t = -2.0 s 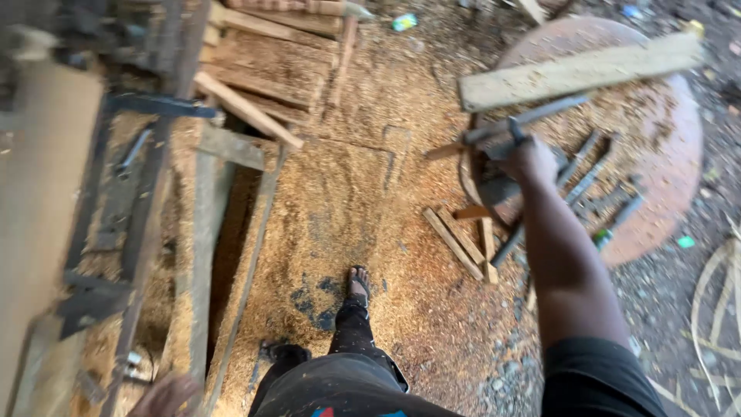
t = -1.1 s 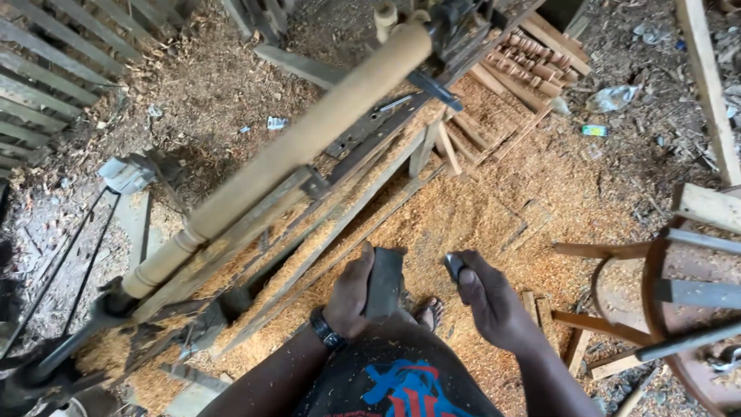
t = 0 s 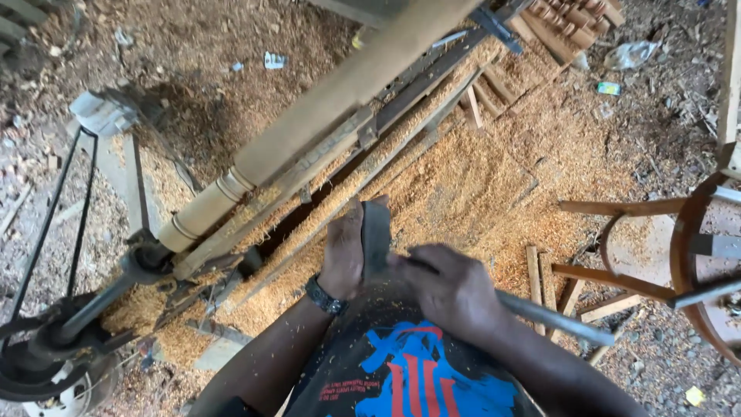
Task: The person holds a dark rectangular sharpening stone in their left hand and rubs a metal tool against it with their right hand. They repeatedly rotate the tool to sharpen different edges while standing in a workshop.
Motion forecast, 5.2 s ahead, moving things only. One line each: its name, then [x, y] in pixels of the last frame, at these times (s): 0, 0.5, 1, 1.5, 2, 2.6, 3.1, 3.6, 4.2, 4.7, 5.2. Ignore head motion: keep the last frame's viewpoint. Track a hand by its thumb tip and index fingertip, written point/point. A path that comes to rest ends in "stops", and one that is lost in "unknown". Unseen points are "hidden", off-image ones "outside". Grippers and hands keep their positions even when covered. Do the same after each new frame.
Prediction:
dark rectangular sharpening stone: [375, 240] [387, 235] [390, 242] [394, 249] [397, 249] [398, 251] [399, 251] [399, 247] [395, 253] [400, 261] [401, 255]
long metal turning chisel: [504, 300] [516, 307] [511, 312] [500, 301] [506, 294] [523, 291] [523, 300] [524, 301] [514, 306] [516, 300] [527, 294]
left hand: [369, 211]/[402, 226] [360, 199]/[397, 203] [370, 207]/[398, 206] [385, 210]/[413, 233] [368, 218]/[360, 208] [391, 222]/[408, 259] [372, 214]/[407, 215] [374, 210]/[413, 220] [384, 218]/[414, 222] [389, 225]/[410, 229] [380, 217]/[416, 240]
right hand: [405, 275]/[396, 269] [422, 266]/[405, 264] [422, 267]/[408, 271] [419, 273]/[402, 264] [426, 268]/[408, 264] [426, 263]/[420, 262] [432, 258]/[421, 252] [431, 262]/[419, 255] [422, 277]/[406, 268] [430, 281]/[419, 279] [429, 265]/[425, 267]

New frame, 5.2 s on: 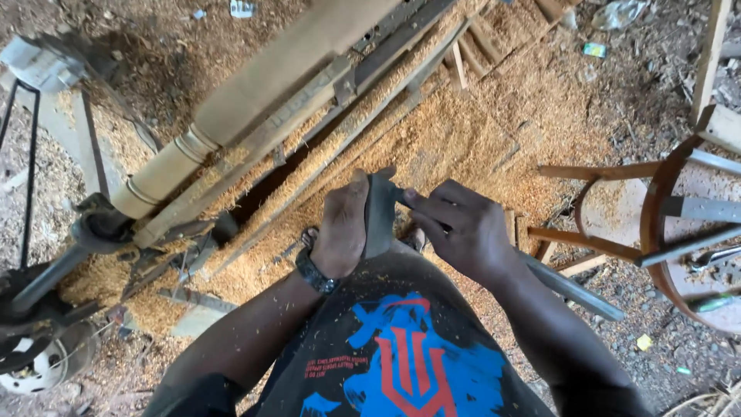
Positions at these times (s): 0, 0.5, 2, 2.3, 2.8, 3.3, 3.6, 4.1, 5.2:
long metal turning chisel: [509, 253] [509, 247] [510, 246] [497, 269] [493, 270] [510, 271] [507, 271] [504, 275] [511, 239]
left hand: [357, 174]/[396, 199] [362, 174]/[391, 203] [371, 180]/[402, 190] [367, 173]/[399, 196] [377, 187]/[391, 223] [364, 178]/[393, 205] [371, 192]/[387, 206] [362, 172]/[391, 177] [377, 171]/[409, 185]
right hand: [410, 225]/[406, 228] [410, 220]/[403, 225] [417, 224]/[403, 213] [416, 232]/[402, 230] [417, 235]/[397, 234] [405, 241]/[402, 241] [409, 233]/[403, 234] [415, 229]/[399, 222] [425, 227]/[410, 225]

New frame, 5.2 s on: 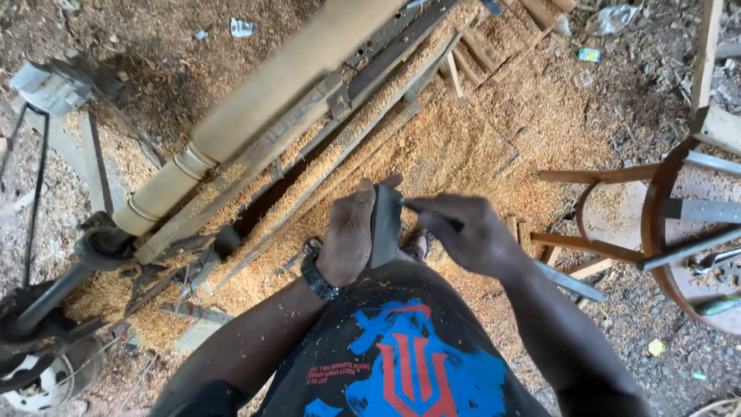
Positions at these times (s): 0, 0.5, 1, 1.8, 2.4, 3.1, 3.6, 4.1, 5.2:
dark rectangular sharpening stone: [386, 225] [388, 222] [368, 206] [386, 282] [371, 272] [381, 245] [384, 257] [383, 258] [381, 262]
long metal turning chisel: [502, 250] [507, 248] [470, 248] [472, 261] [457, 251] [510, 239] [512, 250] [502, 252] [500, 236]
left hand: [368, 186]/[400, 199] [373, 193]/[401, 210] [413, 222]/[406, 200] [454, 269]/[435, 271] [435, 243]/[419, 247] [401, 242]/[396, 240] [406, 254]/[399, 248] [404, 258]/[399, 251] [400, 256]/[397, 254]
right hand: [418, 240]/[402, 239] [427, 222]/[410, 217] [482, 221]/[459, 237] [466, 263]/[439, 248] [451, 245]/[433, 229] [421, 243]/[404, 222] [422, 254]/[401, 232] [418, 263]/[397, 241] [409, 265]/[388, 247]

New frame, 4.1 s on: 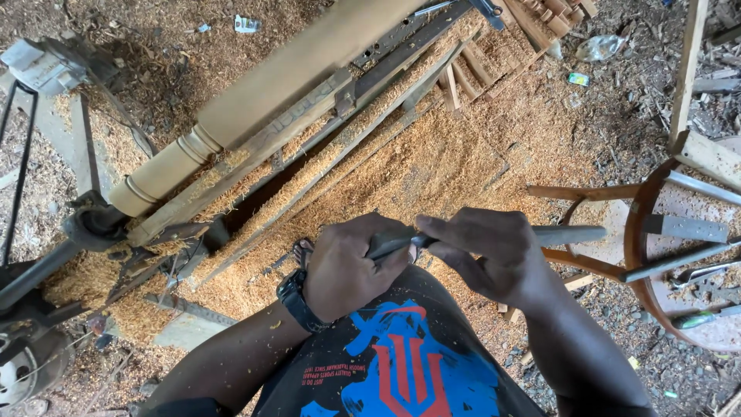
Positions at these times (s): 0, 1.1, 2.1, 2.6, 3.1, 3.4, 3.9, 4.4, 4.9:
dark rectangular sharpening stone: [390, 243] [388, 247] [386, 236] [387, 238] [384, 233] [364, 220] [386, 265] [375, 264] [385, 227]
long metal turning chisel: [511, 237] [509, 222] [513, 219] [510, 220] [504, 225] [456, 237] [468, 267] [457, 260] [446, 266]
left hand: [411, 243]/[406, 237] [407, 241]/[404, 240] [409, 232]/[408, 231] [411, 234]/[407, 233] [404, 222]/[405, 219] [425, 243]/[402, 204] [458, 265]/[427, 253] [446, 257]/[423, 248] [443, 248]/[422, 223]
right hand: [427, 247]/[408, 224] [417, 248]/[399, 229] [426, 235]/[409, 216] [427, 233]/[408, 213] [439, 224]/[425, 202] [454, 236]/[437, 222] [460, 262]/[441, 250] [455, 261]/[432, 242] [457, 263]/[433, 269]

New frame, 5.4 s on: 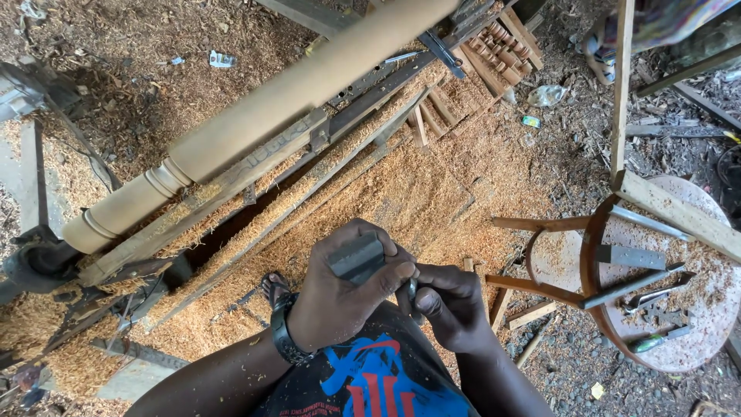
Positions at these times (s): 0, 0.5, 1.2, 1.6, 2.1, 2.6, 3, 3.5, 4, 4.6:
dark rectangular sharpening stone: [357, 257] [366, 249] [371, 255] [378, 263] [389, 256] [385, 264] [380, 269] [373, 269] [368, 266] [367, 257]
long metal turning chisel: [413, 297] [428, 289] [482, 305] [480, 299] [489, 303] [494, 314] [487, 304] [496, 300] [492, 304] [489, 310]
left hand: [409, 268]/[391, 255] [357, 222]/[390, 226] [371, 236]/[386, 209] [383, 238]/[398, 202] [387, 209]/[418, 206] [382, 222]/[415, 228] [378, 219]/[409, 212] [396, 276]/[379, 204] [391, 285]/[364, 213] [342, 229]/[362, 207]
right hand: [423, 299]/[394, 282] [430, 269]/[420, 265] [397, 275]/[386, 275] [402, 284]/[396, 281] [419, 272]/[408, 271] [411, 279]/[403, 279] [408, 289]/[400, 287] [400, 283]/[400, 284] [396, 290]/[391, 284] [399, 269]/[398, 260]

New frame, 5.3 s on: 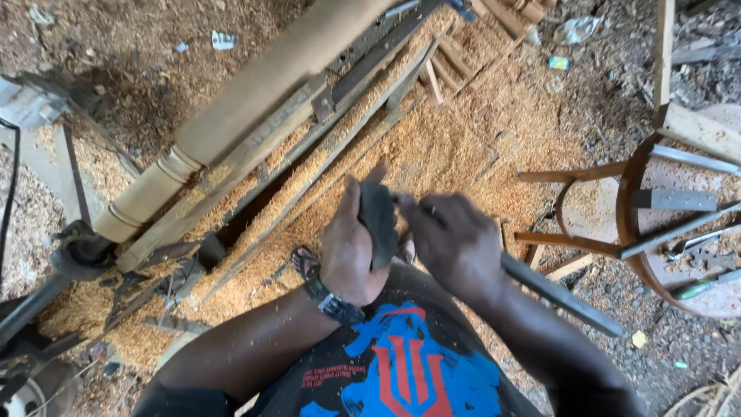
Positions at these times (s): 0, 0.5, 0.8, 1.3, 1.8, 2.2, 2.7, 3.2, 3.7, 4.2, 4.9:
dark rectangular sharpening stone: [377, 224] [380, 221] [386, 220] [386, 219] [391, 223] [391, 225] [394, 225] [386, 221] [379, 218] [378, 225] [373, 216]
long metal turning chisel: [507, 265] [521, 269] [524, 263] [521, 244] [518, 245] [510, 261] [507, 262] [516, 240] [512, 248] [508, 259] [508, 270]
left hand: [346, 167]/[384, 157] [353, 173]/[390, 166] [366, 170]/[404, 162] [386, 164]/[430, 172] [371, 174]/[417, 166] [385, 181]/[423, 166] [385, 175]/[425, 167] [374, 183]/[414, 173] [352, 180]/[383, 164] [343, 172]/[387, 161] [344, 172]/[386, 155]
right hand: [407, 222]/[402, 220] [416, 227]/[412, 226] [420, 228]/[414, 228] [414, 237]/[411, 235] [415, 239]/[417, 235] [413, 245]/[416, 250] [419, 241]/[417, 246] [409, 239]/[409, 226] [404, 220]/[413, 217] [405, 220]/[406, 215] [406, 216]/[405, 217]

